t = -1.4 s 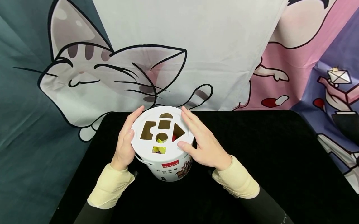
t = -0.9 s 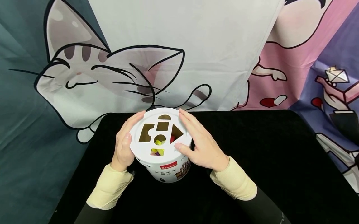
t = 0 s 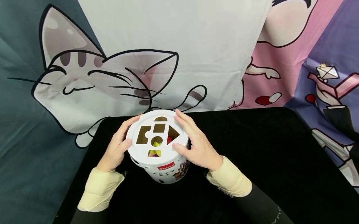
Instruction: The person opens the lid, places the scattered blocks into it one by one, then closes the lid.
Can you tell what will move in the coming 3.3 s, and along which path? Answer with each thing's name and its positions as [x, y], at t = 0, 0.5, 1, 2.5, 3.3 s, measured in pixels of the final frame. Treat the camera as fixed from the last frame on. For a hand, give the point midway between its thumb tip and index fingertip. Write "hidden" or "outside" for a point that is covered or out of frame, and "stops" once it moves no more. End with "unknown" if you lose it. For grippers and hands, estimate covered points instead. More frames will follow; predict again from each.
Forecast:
white toy block bucket: [162, 156] [162, 156] [162, 155] [200, 148] hidden
white shape-sorter lid: [158, 137] [158, 137] [159, 136] [200, 128] hidden
left hand: [134, 129] [140, 145] [144, 145] [177, 143] unknown
right hand: [174, 131] [177, 135] [177, 141] [220, 131] unknown

